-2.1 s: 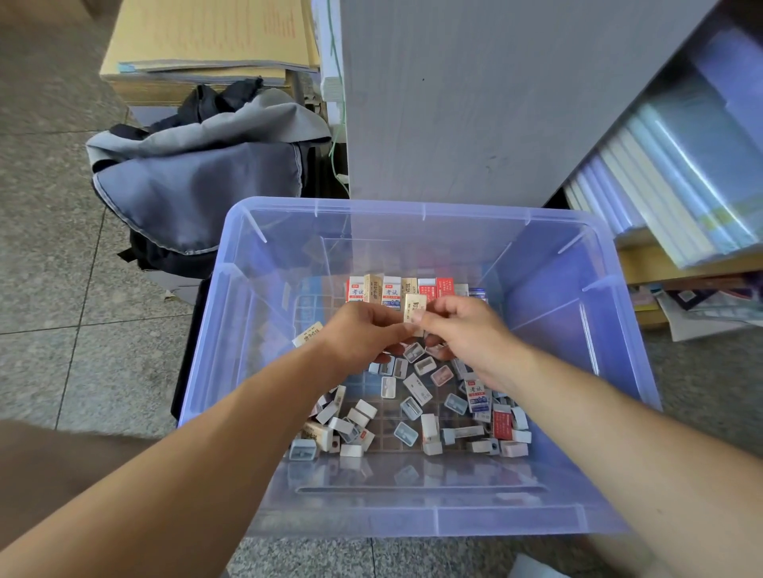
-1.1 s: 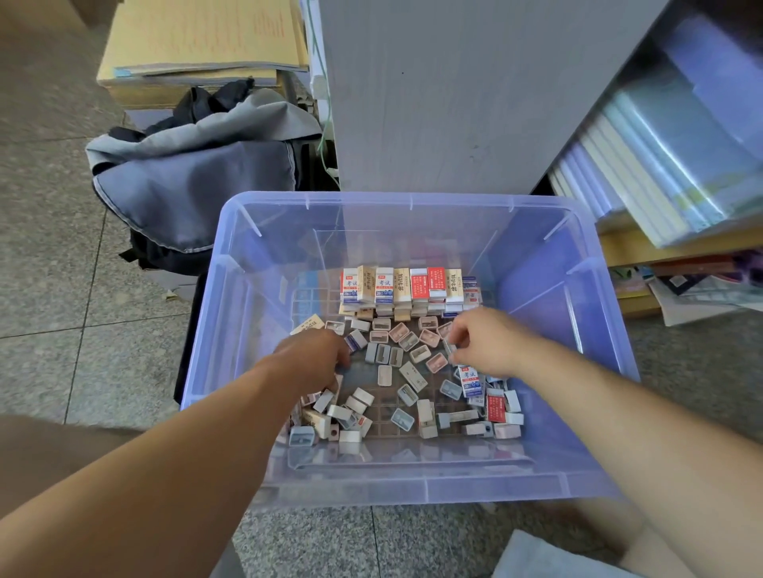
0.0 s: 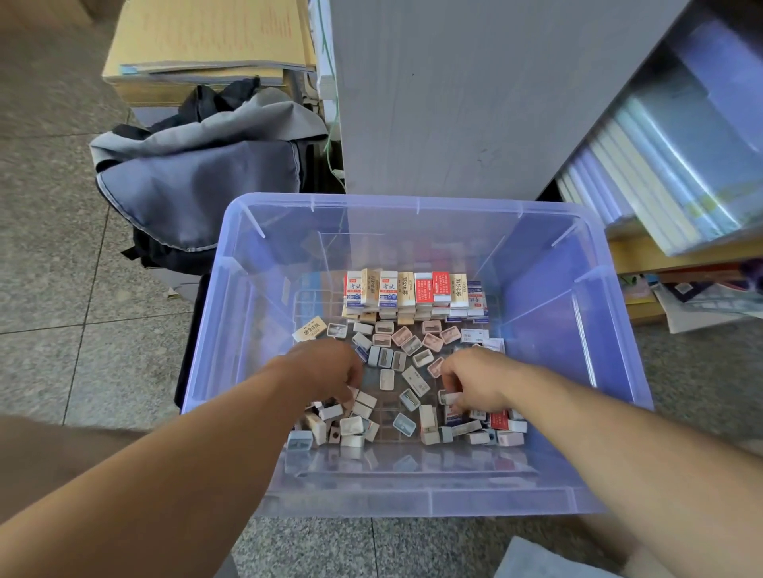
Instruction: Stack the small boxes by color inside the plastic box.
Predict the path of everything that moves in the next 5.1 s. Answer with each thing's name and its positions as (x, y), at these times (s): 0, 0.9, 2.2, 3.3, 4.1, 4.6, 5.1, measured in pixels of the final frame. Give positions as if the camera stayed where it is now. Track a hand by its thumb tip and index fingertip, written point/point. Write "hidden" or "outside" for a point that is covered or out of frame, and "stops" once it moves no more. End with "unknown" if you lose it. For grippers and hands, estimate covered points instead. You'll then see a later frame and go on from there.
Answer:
white boxed eraser: hidden hidden hidden (451, 397) (444, 358) (480, 286) (473, 280)
red and white boxed eraser: hidden hidden hidden hidden hidden (416, 337) (414, 318)
left hand: (349, 398)/(353, 382) (344, 296)/(337, 287) (387, 356)/(389, 366) (398, 422)/(429, 401) (391, 410)/(402, 400) (407, 344)/(405, 339) (408, 331)/(404, 328)
right hand: (451, 405)/(451, 393) (479, 287)/(482, 294) (493, 408)/(472, 402) (458, 403)/(453, 390) (446, 368)/(455, 359) (485, 285)/(485, 290) (469, 281)/(471, 295)

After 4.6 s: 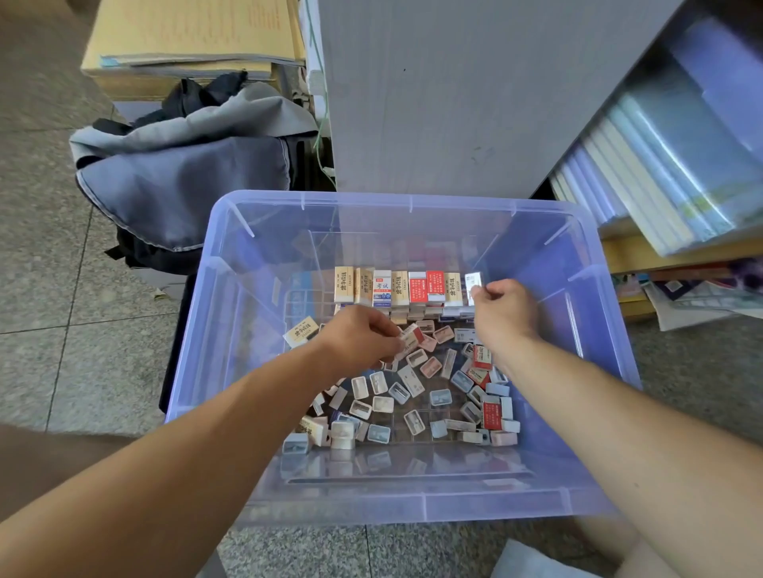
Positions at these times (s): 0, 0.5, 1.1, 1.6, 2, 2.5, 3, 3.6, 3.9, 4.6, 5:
red and white boxed eraser: (409, 338) (408, 319) (404, 277) (403, 280) (403, 286) stops
white boxed eraser: (410, 380) (410, 380) (410, 380) (410, 380) (410, 380) (410, 380) (410, 380) (410, 380) (410, 380) (410, 380) (422, 405)
left hand: (400, 345)/(398, 340) (400, 333)/(396, 329) (345, 280)/(334, 292) (368, 282)/(338, 293) (372, 283)/(338, 290) (358, 282)/(346, 296) (355, 281)/(346, 296) (361, 281)/(342, 291) (343, 266)/(325, 294) (333, 433)/(351, 410) (334, 432)/(358, 411)
right hand: (478, 285)/(478, 290) (462, 281)/(464, 295) (413, 281)/(417, 278) (406, 283)/(416, 278) (406, 284)/(412, 290) (402, 282)/(412, 290) (392, 285)/(398, 282) (383, 291)/(382, 282) (405, 328)/(405, 331) (429, 399)/(398, 360) (432, 405)/(409, 384)

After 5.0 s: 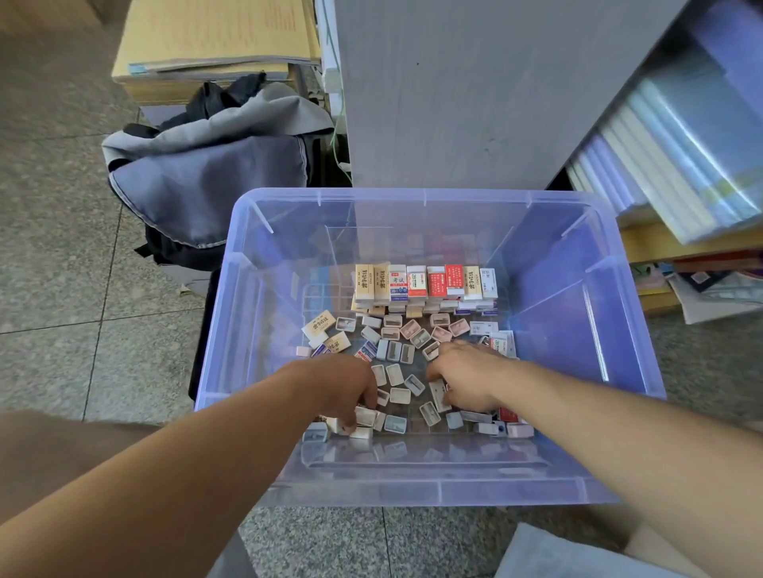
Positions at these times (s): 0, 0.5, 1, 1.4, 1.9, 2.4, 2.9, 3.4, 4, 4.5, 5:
white boxed eraser: (439, 396) (444, 402) (445, 398) (446, 394) (445, 282) (437, 269) stops
left hand: (353, 421)/(375, 402) (362, 430)/(361, 403) (344, 428)/(370, 408) (367, 430)/(365, 410) (415, 385)/(387, 366) (418, 316)/(399, 327) (364, 272)/(366, 281) (389, 276)/(368, 285) (382, 292)/(371, 264) (326, 257)/(323, 256) (278, 262)/(251, 212)
right hand: (448, 395)/(425, 375) (451, 405)/(441, 401) (444, 403)/(437, 396) (436, 400)/(435, 390) (452, 278)/(454, 277) (444, 270)/(450, 271) (424, 279)/(441, 285) (431, 280)/(437, 284) (431, 295)/(437, 283) (384, 360)/(383, 345) (329, 425)/(307, 380)

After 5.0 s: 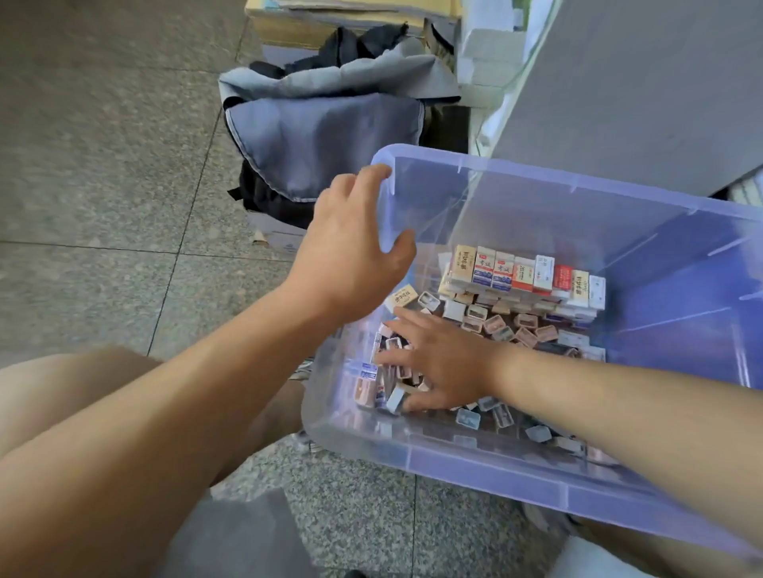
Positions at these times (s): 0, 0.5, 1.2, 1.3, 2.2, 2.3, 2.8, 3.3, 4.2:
blue and white boxed eraser: hidden hidden hidden hidden hidden hidden hidden (482, 289) (488, 262)
left hand: (405, 230)/(385, 172) (409, 228)/(395, 176) (439, 262)/(450, 242) (455, 303)/(470, 290) (419, 368)/(431, 343) (416, 366)/(430, 344) (422, 370)/(426, 348) (479, 282)/(470, 281) (455, 260)/(446, 295)
right hand: (403, 405)/(382, 354) (403, 354)/(399, 327) (458, 388)/(430, 363) (458, 392)/(436, 364) (474, 407)/(445, 348) (482, 401)/(464, 359) (524, 397)/(504, 382) (599, 284)/(599, 274) (493, 379)/(489, 356)

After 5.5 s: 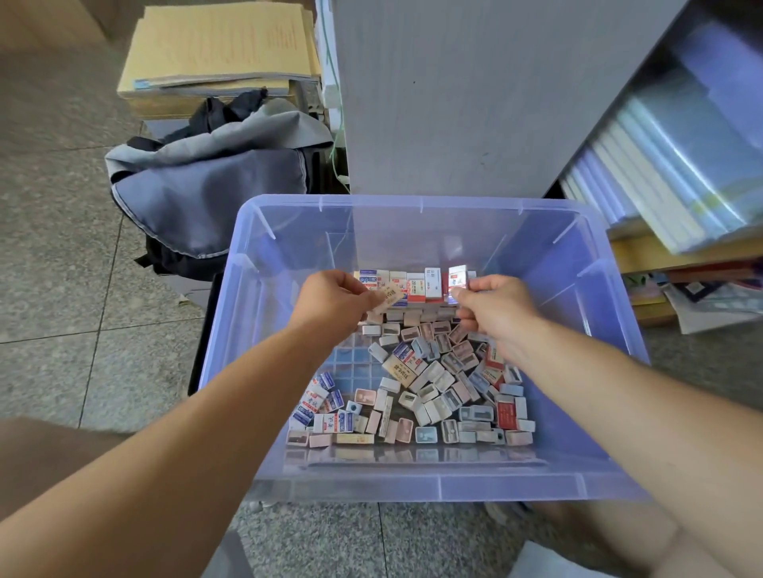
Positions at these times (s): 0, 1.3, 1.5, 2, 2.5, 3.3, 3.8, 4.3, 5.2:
blue and white boxed eraser: (368, 281) (359, 307) (359, 322) (359, 354) (354, 359) (355, 365) (358, 326) (362, 283) (365, 284)
tan boxed eraser: (386, 298) (383, 279) stops
tan boxed eraser: (399, 371) (402, 373) (399, 371) (393, 375) (388, 384) (399, 396) (396, 375) (409, 281) (410, 281)
blue and white boxed eraser: (409, 359) (409, 359) (407, 361) (402, 366) (398, 371) (397, 377) (402, 346) (437, 261) (425, 298)
left hand: (382, 292)/(367, 299) (389, 360)/(371, 362) (378, 366)/(367, 366) (348, 368)/(350, 338) (361, 382)/(353, 351) (351, 376)/(350, 352) (318, 320)/(327, 301) (357, 283)/(355, 282) (384, 290)/(355, 269)
right hand: (453, 292)/(461, 287) (405, 373)/(406, 367) (406, 380)/(397, 354) (406, 381)/(389, 355) (393, 394)/(385, 360) (395, 403)/(390, 373) (387, 374)/(398, 362) (415, 267)/(425, 259) (417, 294)/(405, 272)

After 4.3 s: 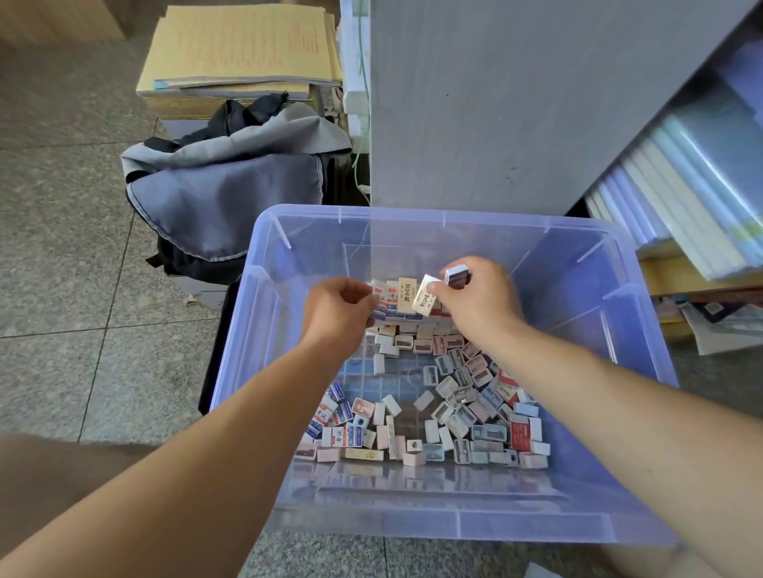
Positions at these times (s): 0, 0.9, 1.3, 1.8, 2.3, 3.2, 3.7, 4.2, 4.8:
blue and white boxed eraser: (457, 275) (442, 313) (444, 313) (433, 319) (448, 301) (433, 296) stops
left hand: (373, 295)/(371, 294) (400, 303)/(370, 280) (399, 302)/(368, 283) (392, 302)/(369, 290) (388, 306)/(381, 291) (386, 313)/(391, 293) (358, 368)/(350, 354) (349, 428)/(348, 404) (363, 460)/(364, 417)
right hand: (433, 281)/(443, 272) (434, 308)/(422, 285) (432, 309)/(430, 285) (425, 313)/(419, 286) (436, 306)/(429, 288) (425, 317)/(439, 303) (397, 424)/(394, 409) (400, 446)/(375, 424) (414, 399)/(414, 394)

